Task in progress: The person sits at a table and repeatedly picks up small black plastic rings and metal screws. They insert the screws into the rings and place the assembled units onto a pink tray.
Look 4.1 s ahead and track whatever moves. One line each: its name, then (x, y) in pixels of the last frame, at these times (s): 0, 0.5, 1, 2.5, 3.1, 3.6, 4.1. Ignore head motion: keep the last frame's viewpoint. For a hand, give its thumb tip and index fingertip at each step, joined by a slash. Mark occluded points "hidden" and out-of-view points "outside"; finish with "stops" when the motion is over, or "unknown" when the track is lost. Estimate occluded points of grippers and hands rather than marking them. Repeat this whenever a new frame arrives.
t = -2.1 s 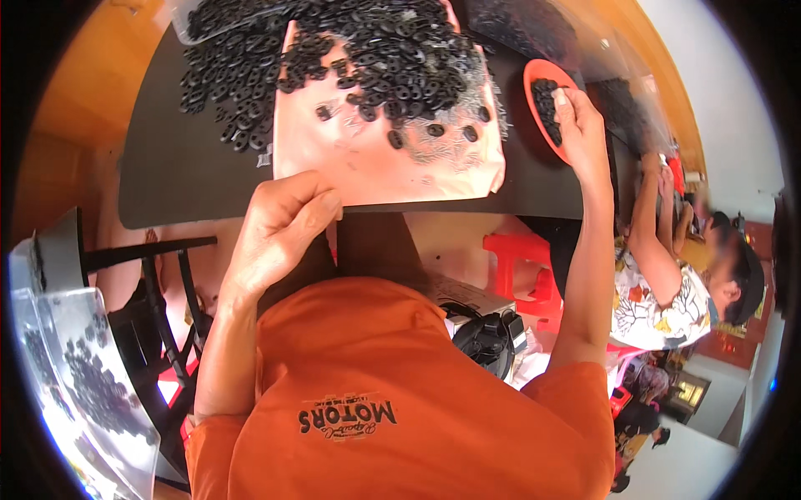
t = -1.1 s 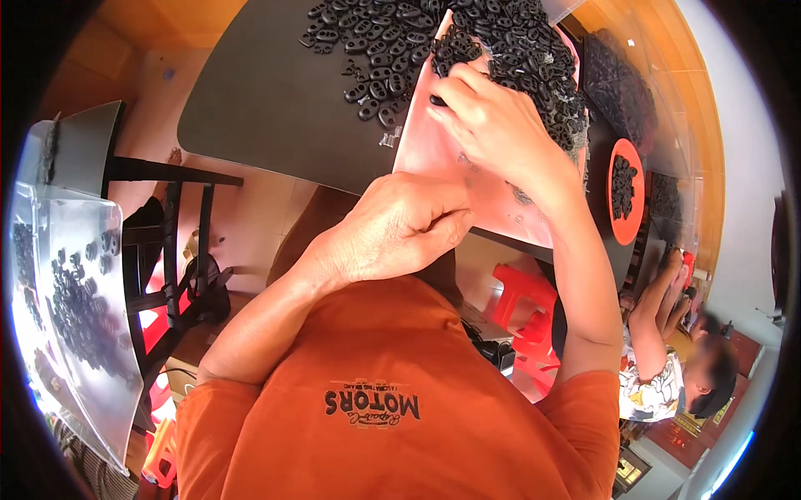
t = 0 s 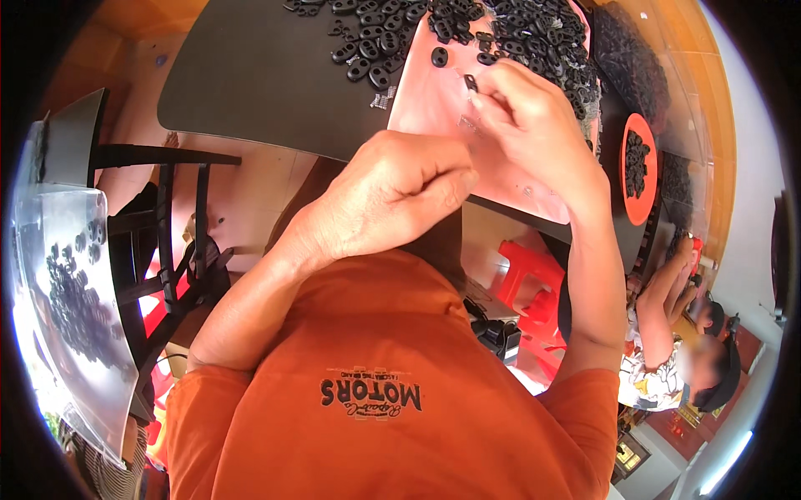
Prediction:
black plastic cord-lock insert: (471, 82) (473, 159) (459, 147) (463, 166) stops
left hand: (471, 179)/(445, 190) (463, 154)/(464, 160) (448, 158)/(442, 168) (451, 161)/(445, 179) stops
right hand: (491, 97)/(490, 90) (479, 171)/(496, 172) (464, 146)/(483, 145) (501, 81)/(484, 69) (487, 71)/(483, 57) stops

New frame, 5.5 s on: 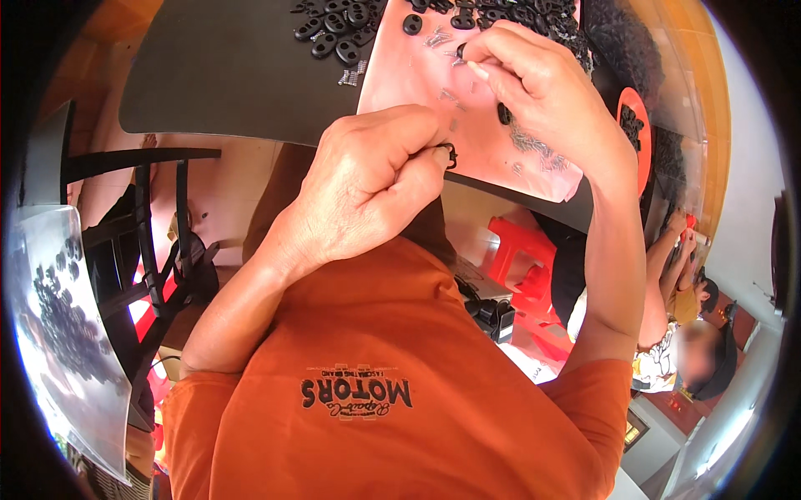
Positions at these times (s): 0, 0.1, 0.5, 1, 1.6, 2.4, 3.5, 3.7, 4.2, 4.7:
black plastic cord-lock insert: (448, 156) (447, 157) (448, 154) (445, 155) (446, 151) (437, 110) (439, 130) (433, 130) (461, 140) (446, 136)
small metal spring: hidden hidden hidden hidden hidden (464, 108) hidden hidden (478, 137) (463, 134)
left hand: (428, 150)/(421, 162) (426, 153)/(421, 162) (430, 155)/(422, 157) (428, 154)/(420, 159) (430, 150)/(424, 158) (430, 110)/(439, 115) (424, 135)/(432, 137) (426, 138)/(438, 137) (447, 138)/(442, 148) (433, 132)/(424, 148)
right hand: (485, 66)/(476, 51) (483, 70)/(475, 56) (450, 68)/(438, 57) (461, 74)/(450, 60) (450, 77)/(449, 62) (476, 101)/(473, 101) (449, 127)/(468, 133) (448, 128)/(460, 128) (518, 61)/(516, 58) (482, 30)/(479, 24)

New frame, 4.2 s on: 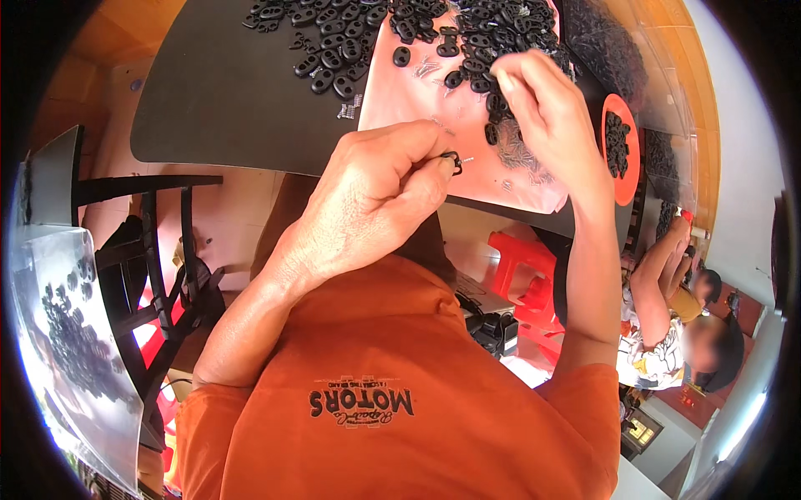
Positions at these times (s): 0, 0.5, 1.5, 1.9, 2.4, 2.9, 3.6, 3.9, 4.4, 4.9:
black plastic cord-lock insert: (452, 164) (438, 161) (436, 161) (428, 165) (418, 150) (427, 150) (430, 145) (429, 144) (424, 143) (434, 136)
small metal spring: (467, 160) (453, 158) (451, 158) (443, 162) (431, 143) (441, 145) (440, 143) hidden hidden hidden
black oval cord-lock housing: hidden (448, 61) (450, 64) (443, 67) (457, 97) (457, 138) (450, 138) (439, 141) stops
left hand: (439, 163)/(435, 172) (426, 158)/(419, 173) (422, 160)/(420, 172) (414, 164)/(414, 176) (409, 147)/(418, 160) (420, 140)/(424, 158) (424, 149)/(427, 160) (423, 150)/(424, 159) (420, 145)/(424, 154) (414, 138)/(426, 157)
right hand: (501, 83)/(499, 81) (466, 56)/(464, 50) (461, 71)/(452, 55) (452, 67)/(471, 67) (462, 83)/(447, 84) (470, 119)/(453, 128) (452, 125)/(451, 135) (438, 127)/(445, 139) (435, 125)/(448, 139) (409, 169)/(439, 125)

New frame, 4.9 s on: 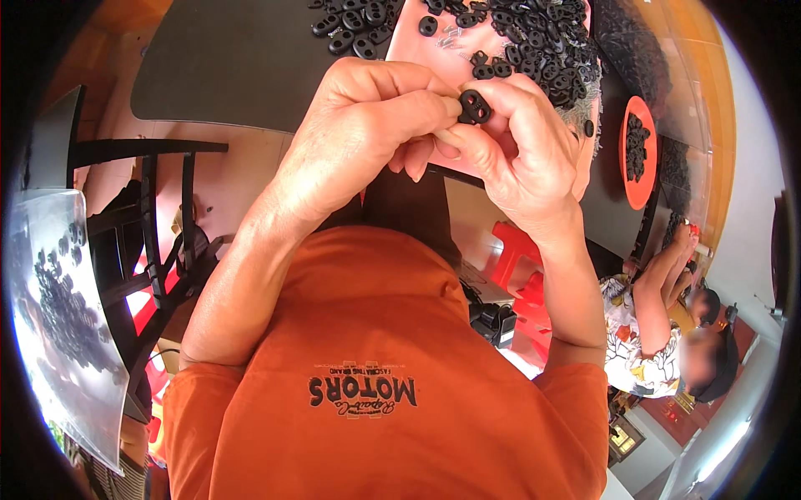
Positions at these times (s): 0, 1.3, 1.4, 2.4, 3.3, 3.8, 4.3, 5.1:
black plastic cord-lock insert: (469, 104) (466, 132) (467, 132) (460, 145) (479, 134) (468, 123) (447, 136) (649, 139)
black oval cord-lock housing: (476, 109) (466, 145) (467, 145) (460, 148) (478, 141) (465, 131) (447, 138) (647, 145)
left hand: (449, 102)/(458, 125) (445, 121)/(445, 153) (445, 120)/(445, 153) (442, 134)/(422, 166) (478, 133)/(462, 147) (459, 110)/(438, 140) (440, 121)/(417, 152) (478, 131)/(443, 162)
right hand: (438, 136)/(476, 92) (441, 168)/(492, 139) (441, 168)/(494, 139) (435, 160)/(478, 146) (489, 126)/(482, 141) (466, 137)/(488, 135) (437, 151)/(471, 147) (653, 151)/(637, 148)

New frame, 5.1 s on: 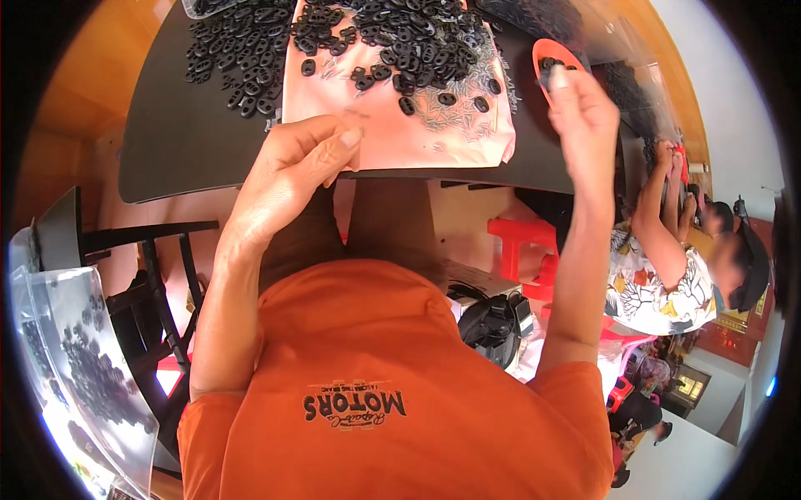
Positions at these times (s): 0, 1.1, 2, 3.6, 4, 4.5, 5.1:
black plastic cord-lock insert: hidden hidden hidden (342, 118) (347, 128) (353, 139) (348, 127)
left hand: (356, 132)/(346, 170) (361, 149)/(347, 180) (362, 146)/(347, 179) (324, 101)/(342, 127) (349, 122)/(362, 134) (345, 113)/(354, 135) (335, 136)/(337, 138)
right hand: (555, 74)/(544, 82) (378, 59)/(377, 52) (360, 34)/(362, 29) (349, 125)/(358, 115) (363, 117)/(378, 149) (358, 130)/(381, 143) (352, 117)/(364, 117)

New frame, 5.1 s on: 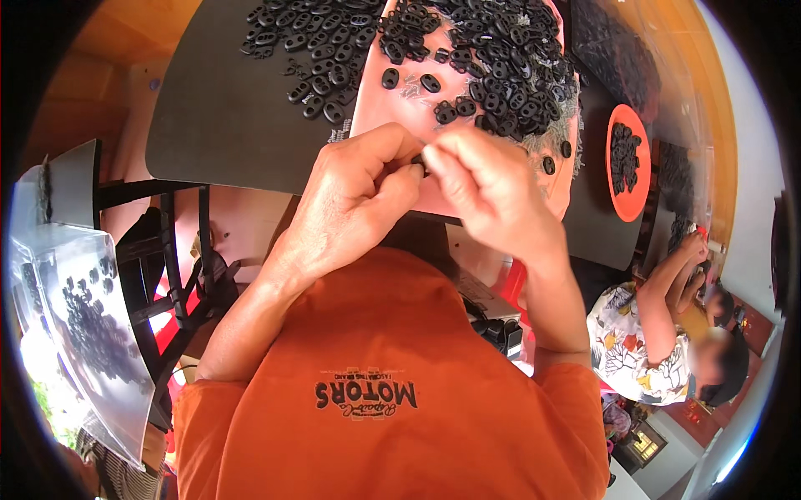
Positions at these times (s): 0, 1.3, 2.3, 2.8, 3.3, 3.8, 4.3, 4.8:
black plastic cord-lock insert: (421, 165) (423, 156) (430, 163) (425, 165) (425, 150) (427, 143) (432, 146) (422, 144)
left hand: (404, 170)/(405, 170) (407, 151)/(416, 163) (412, 163)/(441, 145) (410, 153)/(414, 177) (410, 140)/(415, 161) (411, 140)/(430, 149) (421, 144)/(427, 157) (409, 147)/(419, 146)
right hand: (430, 159)/(441, 161) (470, 71)/(476, 67) (457, 151)/(472, 145) (471, 151)/(470, 138) (464, 122)/(480, 119) (464, 131)/(467, 131) (466, 130)/(464, 129) (443, 132)/(438, 131)

